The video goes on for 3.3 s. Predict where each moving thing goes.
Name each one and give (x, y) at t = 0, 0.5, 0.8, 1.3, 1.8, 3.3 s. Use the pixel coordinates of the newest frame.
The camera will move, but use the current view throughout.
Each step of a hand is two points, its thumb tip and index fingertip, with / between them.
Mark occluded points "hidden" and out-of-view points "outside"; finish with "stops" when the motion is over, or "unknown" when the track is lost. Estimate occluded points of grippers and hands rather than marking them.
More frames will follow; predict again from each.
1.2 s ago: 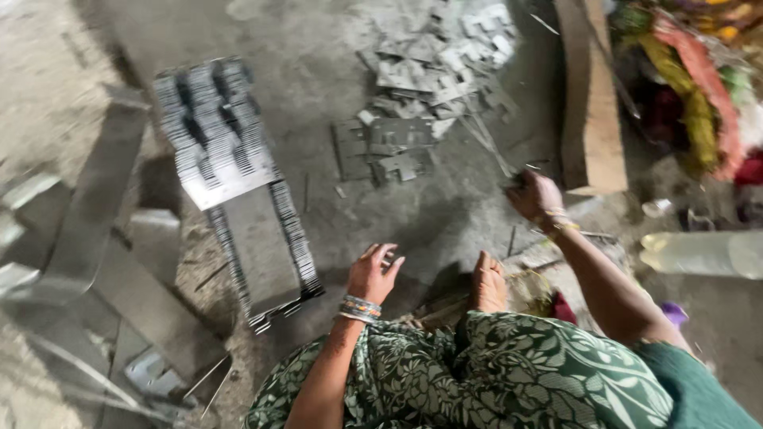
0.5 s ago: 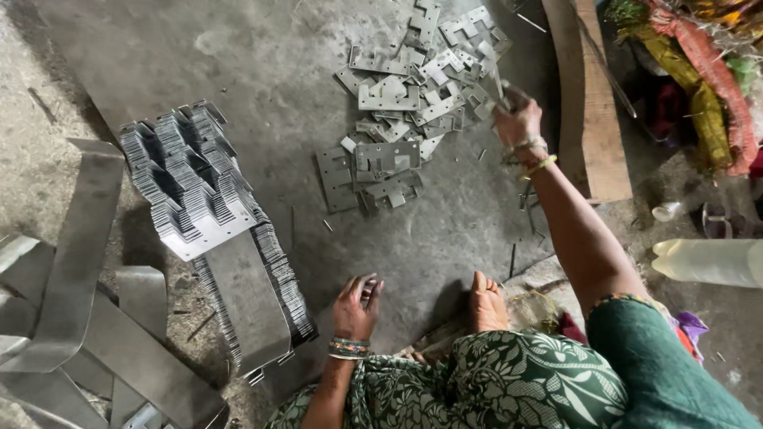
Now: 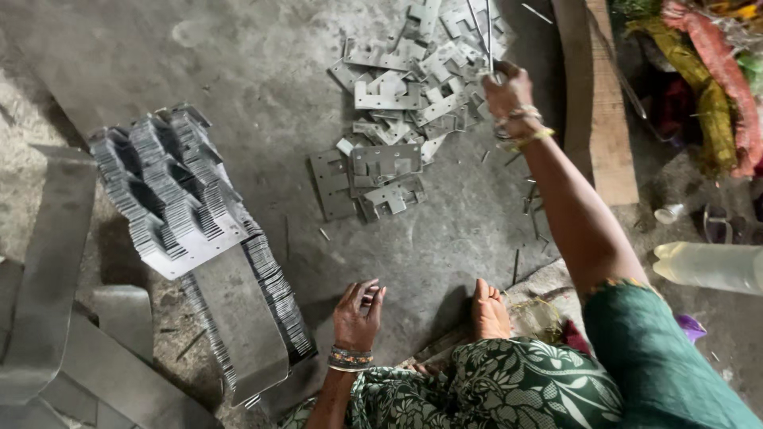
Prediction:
bent metal wire tool: (485, 33) (469, 6) (477, 59) (518, 64) (509, 72) (409, 156)
pile of loose metal hinge plates: (411, 101) (411, 101) (407, 98) (408, 117) (405, 113) (400, 181)
right hand: (481, 68)/(495, 52) (452, 4)/(461, 15) (484, 121)/(485, 100) (517, 133)/(529, 118) (502, 142)/(506, 130) (447, 196)/(447, 168)

